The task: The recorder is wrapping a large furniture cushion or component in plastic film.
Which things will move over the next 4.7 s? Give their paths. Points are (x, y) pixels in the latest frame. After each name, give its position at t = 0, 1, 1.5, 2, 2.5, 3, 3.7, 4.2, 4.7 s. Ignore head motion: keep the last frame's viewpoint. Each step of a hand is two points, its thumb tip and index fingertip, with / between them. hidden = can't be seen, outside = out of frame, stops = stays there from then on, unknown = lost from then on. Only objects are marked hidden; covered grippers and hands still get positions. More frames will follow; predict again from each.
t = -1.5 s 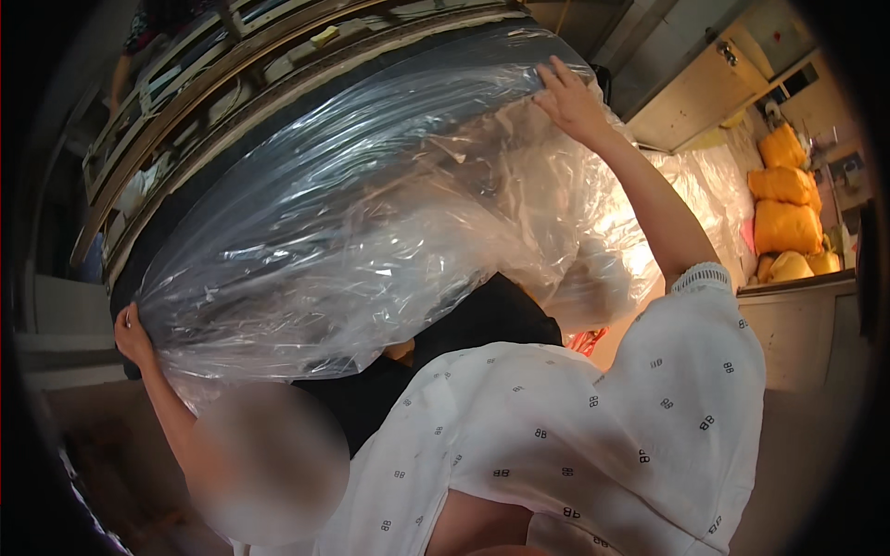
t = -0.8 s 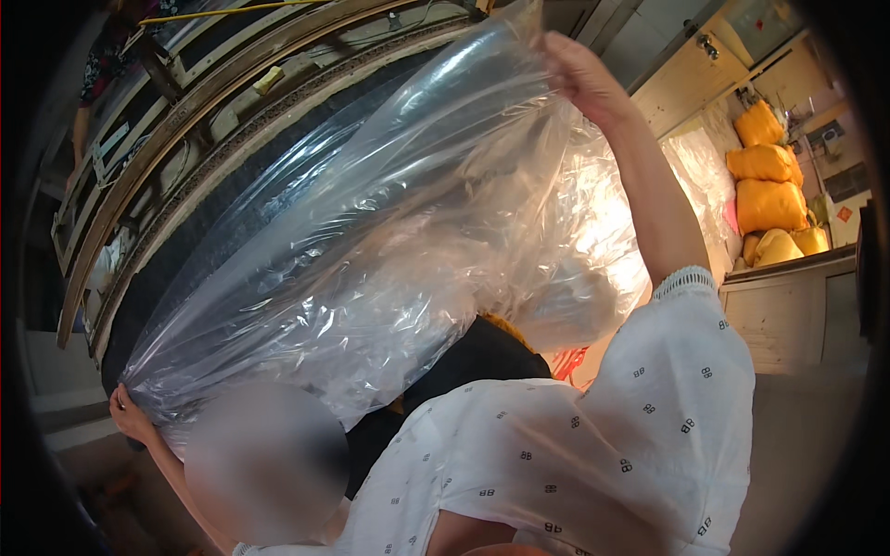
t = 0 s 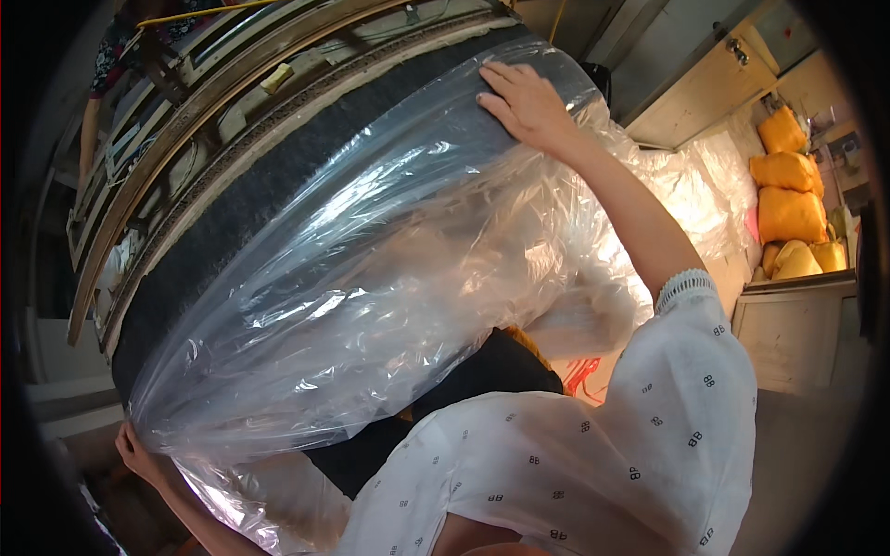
clear plastic sheet: (362, 271) (337, 258) (337, 238) (334, 235) (324, 238) (349, 295) (439, 287) (457, 261) (413, 316)
left hand: (128, 427)/(128, 423) (104, 414)/(104, 410) (104, 338)/(105, 339) (105, 352)/(108, 349) (87, 369)/(88, 366) (141, 542)/(138, 535) (356, 201)/(356, 175) (440, 158)/(438, 151) (205, 247)/(197, 237)
right hand: (486, 99)/(485, 71) (485, 9)/(488, 8) (468, 17)/(475, 14) (494, 3)/(503, 6) (497, 10)/(498, 20) (403, 126)/(404, 127) (458, 195)/(438, 155) (495, 164)/(466, 140) (486, 285)/(488, 271)

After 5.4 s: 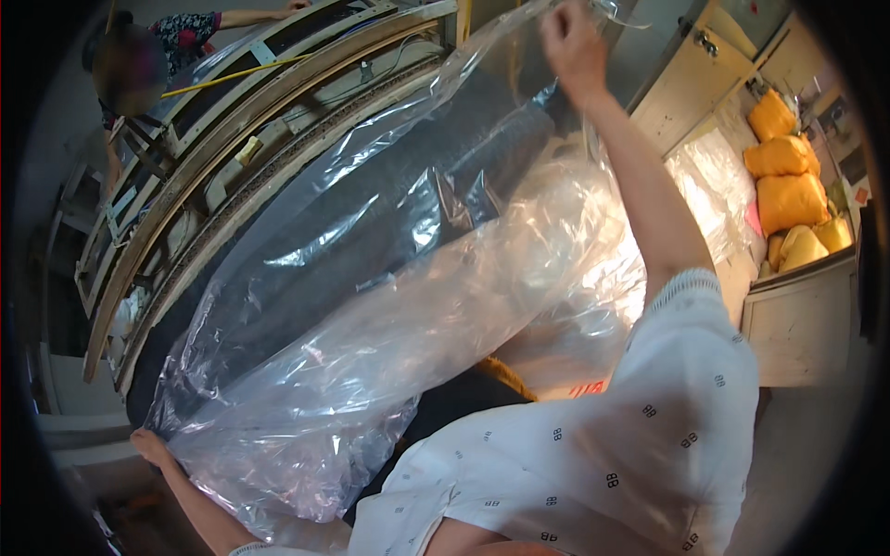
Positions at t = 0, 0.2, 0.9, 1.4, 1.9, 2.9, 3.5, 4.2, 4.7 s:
clear plastic sheet: (382, 278) (384, 286) (299, 383) (302, 373) (257, 424) (341, 400) (357, 334) (343, 316) (341, 336)
left hand: (138, 426)/(140, 430) (138, 460)/(138, 462) (125, 416)/(125, 416) (126, 403)/(128, 402) (122, 403)/(124, 401) (123, 394)/(122, 395) (129, 414)/(126, 416) (130, 438)/(128, 439) (151, 520)/(148, 514)
right hand: (549, 26)/(562, 17) (491, 99)/(490, 77) (500, 73)/(502, 62) (252, 217)/(248, 210) (149, 408)/(151, 403) (674, 193)/(646, 171) (573, 209)/(564, 158) (428, 115)/(432, 109) (391, 113)/(394, 105)

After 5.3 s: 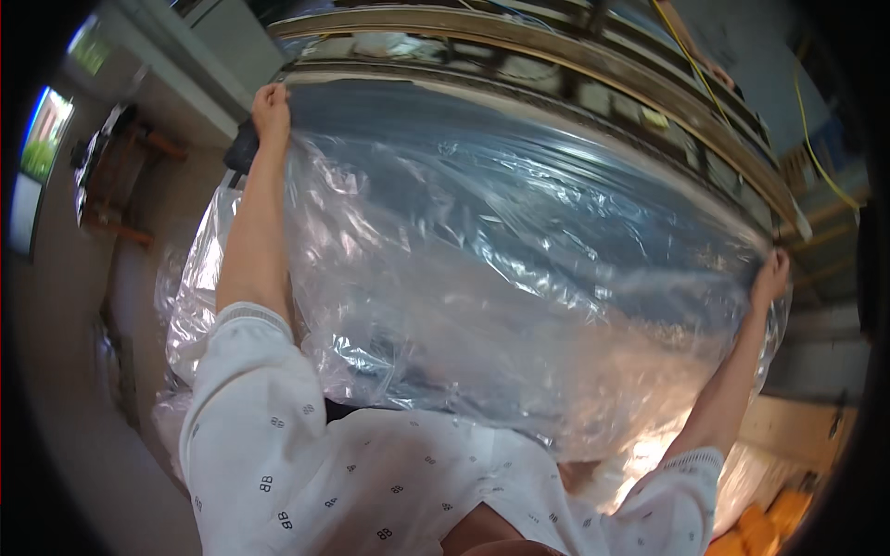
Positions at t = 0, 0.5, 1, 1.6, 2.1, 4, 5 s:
clear plastic sheet: (501, 271) (500, 240) (484, 227) (529, 282) (579, 304) (502, 283) (538, 293)
left hand: (281, 86)/(281, 86) (318, 57)/(314, 61) (263, 74)/(271, 75) (191, 104)/(182, 101) (640, 176)/(634, 165) (394, 104)/(382, 112) (302, 172)/(305, 167)
right hand: (773, 250)/(775, 249) (774, 240)/(775, 243) (787, 245)/(783, 242) (731, 308)/(741, 286) (726, 296)/(740, 274) (750, 268)/(753, 265) (717, 208)/(715, 203)

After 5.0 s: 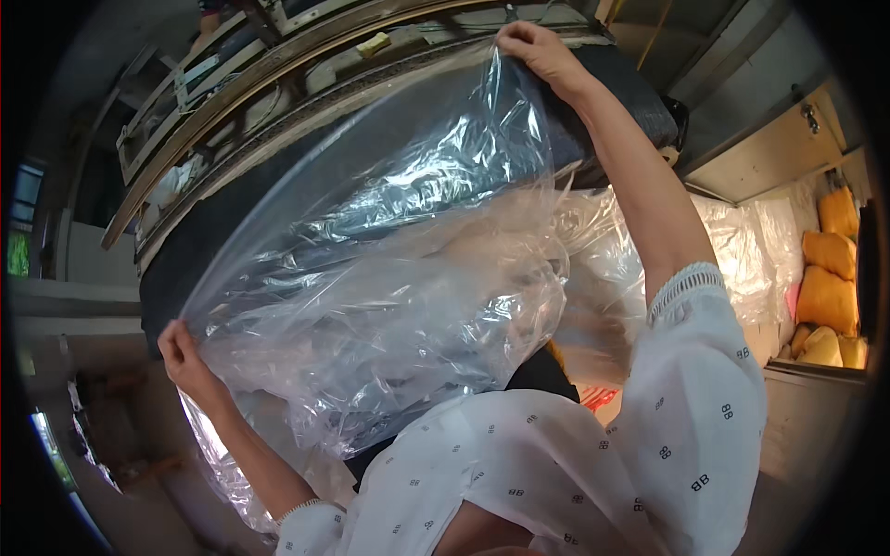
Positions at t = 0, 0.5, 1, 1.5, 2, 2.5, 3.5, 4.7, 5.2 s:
clear plastic sheet: (382, 264) (369, 245) (362, 241) (363, 238) (396, 258) (356, 300) (296, 415) (423, 221) (434, 208)
left hand: (180, 326)/(180, 321) (185, 190)/(186, 192) (184, 194)/(184, 208) (169, 228)/(173, 231) (339, 244)/(333, 218) (277, 372)/(276, 363) (340, 367)/(328, 320) (134, 349)/(128, 348) (125, 306)/(119, 304)
right hand: (497, 48)/(496, 45) (502, 31)/(508, 29) (516, 26)/(533, 27) (491, 58)/(507, 58) (501, 84)/(507, 80) (463, 94)/(475, 92) (404, 366)/(376, 339) (581, 83)/(602, 49) (609, 64)/(627, 54)

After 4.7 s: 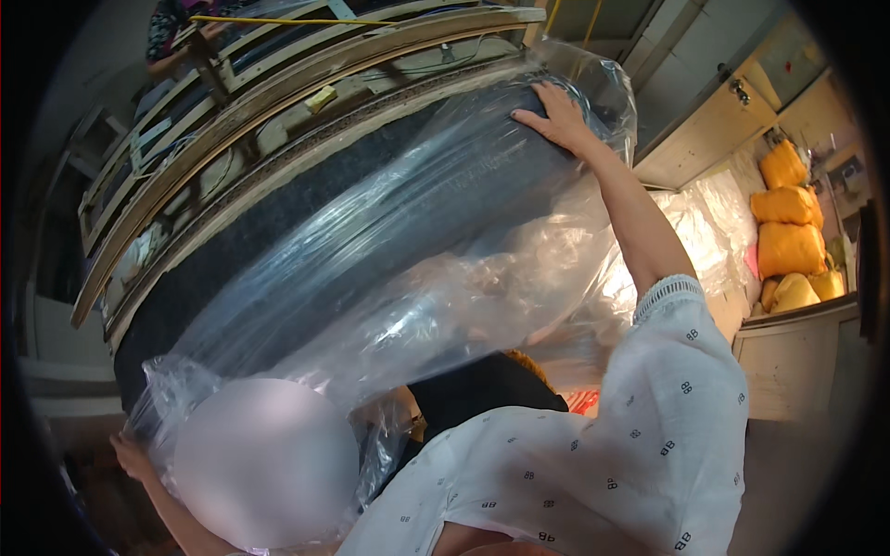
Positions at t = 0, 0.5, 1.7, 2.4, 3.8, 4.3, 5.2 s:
clear plastic sheet: (389, 271) (398, 257) (397, 262) (345, 220) stops
clear plastic sheet: hidden hidden (588, 297) (690, 316) (301, 443) (298, 436) (290, 424)
left hand: (119, 430)/(113, 429) (104, 385)/(97, 383) (168, 305)/(154, 292) (467, 304)/(450, 238) (237, 494)/(228, 483) (205, 361)/(195, 351) (237, 398)/(220, 387)
right hand: (519, 115)/(535, 78) (542, 91)/(558, 78) (579, 276)/(577, 276) (641, 280)/(634, 276) (261, 352)/(227, 319) (250, 346)/(225, 294) (256, 304)/(266, 306)

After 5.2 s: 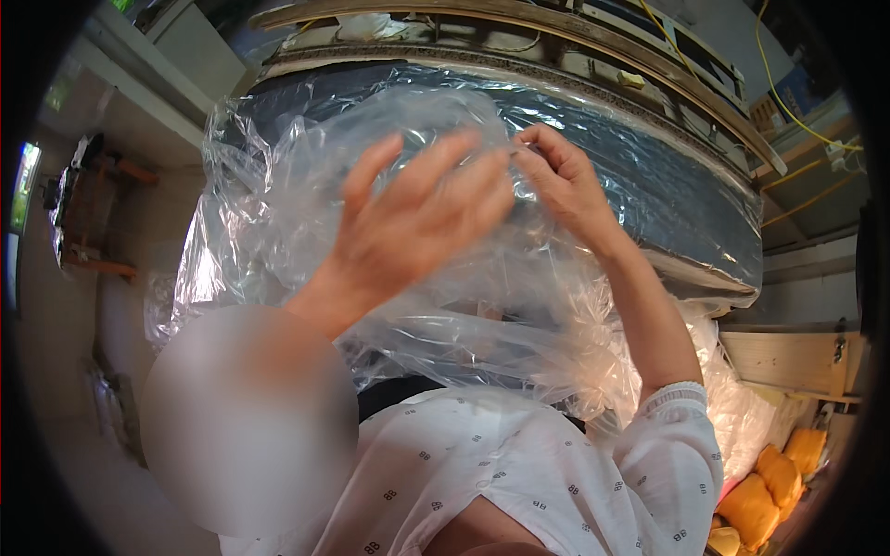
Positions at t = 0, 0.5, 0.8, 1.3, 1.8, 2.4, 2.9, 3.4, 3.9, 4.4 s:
clear plastic sheet: (515, 174) (473, 160) (478, 159) (452, 154) (399, 176) (396, 178) (454, 212) (592, 229) (569, 247) (576, 257)
clear plastic sheet: (438, 264) (441, 294) (457, 282) (443, 286) (378, 269) (378, 259) (406, 278) (555, 284) (541, 298) (546, 306)
left hand: (447, 198)/(470, 174) (413, 89)/(384, 77) (453, 74)/(431, 73) (406, 31)/(411, 30) (234, 109)/(231, 109) (233, 103)/(227, 103) (238, 96)/(235, 98) (215, 106)/(210, 111) (124, 178)/(124, 180) (292, 230)/(277, 222)
right hand: (520, 155)/(519, 163) (552, 185)/(564, 195) (550, 186)/(559, 194) (554, 178)/(555, 185) (623, 179)/(627, 186) (611, 170)/(621, 180) (632, 347)/(631, 347) (807, 262)/(820, 257) (733, 236)/(742, 219) (699, 189)/(705, 181)

